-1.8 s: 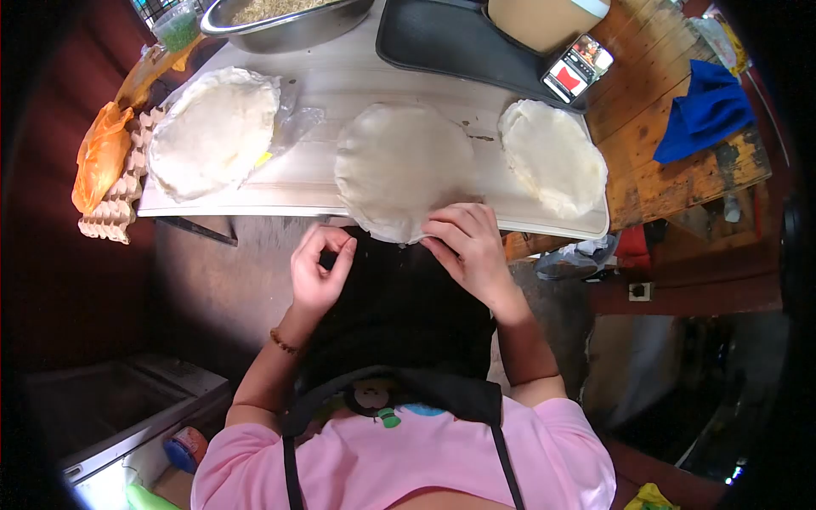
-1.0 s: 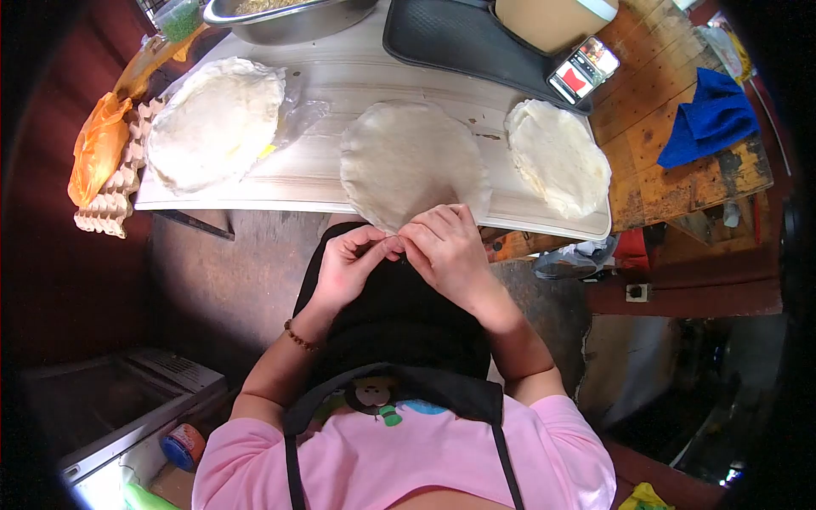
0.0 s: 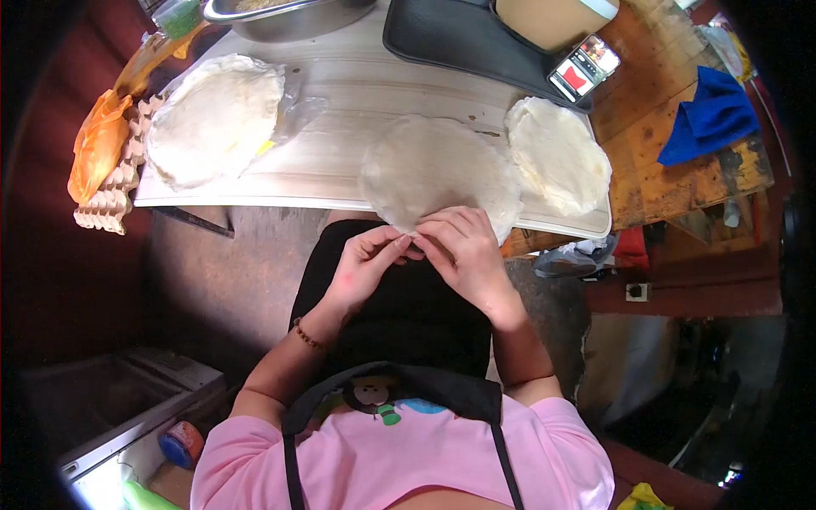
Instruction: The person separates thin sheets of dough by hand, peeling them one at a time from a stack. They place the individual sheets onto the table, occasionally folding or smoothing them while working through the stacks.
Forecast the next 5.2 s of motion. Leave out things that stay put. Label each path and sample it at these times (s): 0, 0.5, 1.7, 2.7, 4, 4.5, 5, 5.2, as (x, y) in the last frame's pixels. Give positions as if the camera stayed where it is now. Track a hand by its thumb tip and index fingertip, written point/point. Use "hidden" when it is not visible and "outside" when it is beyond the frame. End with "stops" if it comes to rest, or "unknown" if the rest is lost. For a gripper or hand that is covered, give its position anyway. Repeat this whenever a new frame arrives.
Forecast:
thin round dough sheet: (440, 176) (441, 175) (445, 174) (444, 157) (432, 167) (430, 182) (422, 218) (430, 210)
thin round dough sheet: hidden hidden hidden hidden (389, 209) (373, 190) (368, 216) (370, 203)
left hand: (405, 239)/(416, 241) (392, 226)/(400, 227) (393, 224)/(397, 221) (386, 198)/(382, 208) (380, 198)/(378, 175) (350, 172)/(346, 150) (344, 159)/(348, 162) (335, 151)/(339, 162)
right hand: (421, 242)/(424, 228) (429, 233)/(432, 227) (414, 215)/(419, 214) (414, 197)/(422, 194) (405, 174)/(411, 165) (438, 145)/(444, 141) (390, 169)/(398, 163) (426, 145)/(432, 146)

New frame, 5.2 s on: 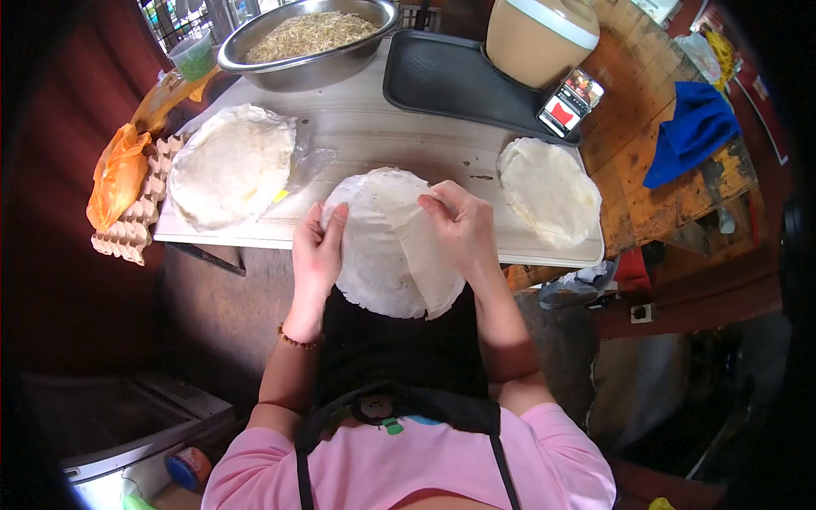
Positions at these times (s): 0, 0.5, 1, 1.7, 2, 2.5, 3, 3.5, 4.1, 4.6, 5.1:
thin round dough sheet: (428, 252) (429, 233) (430, 224) (425, 216) (438, 203) (464, 197) (543, 180) (546, 190) (574, 190) hidden hidden
thin round dough sheet: (375, 247) (364, 244) (360, 231) (345, 225) (339, 215) (320, 214) (287, 228) (285, 229) (454, 216) (552, 191) (547, 190)
left hand: (343, 201)/(347, 211) (319, 201)/(324, 214) (320, 197)/(321, 205) (289, 181)/(294, 211) (270, 184)/(276, 213) (225, 191)/(240, 205) (208, 208)/(228, 213) (213, 209)/(229, 209) (441, 146)/(443, 167) (524, 138)/(513, 139) (511, 150)/(505, 133)
right hand: (423, 195)/(428, 195) (458, 188)/(463, 196) (459, 186)/(465, 186) (452, 152)/(459, 165) (484, 148)/(488, 160) (538, 145)/(536, 161) (587, 127)/(580, 131) (594, 188)/(602, 175) (505, 197)/(492, 154) (586, 182)/(599, 168) (593, 179)/(605, 163)

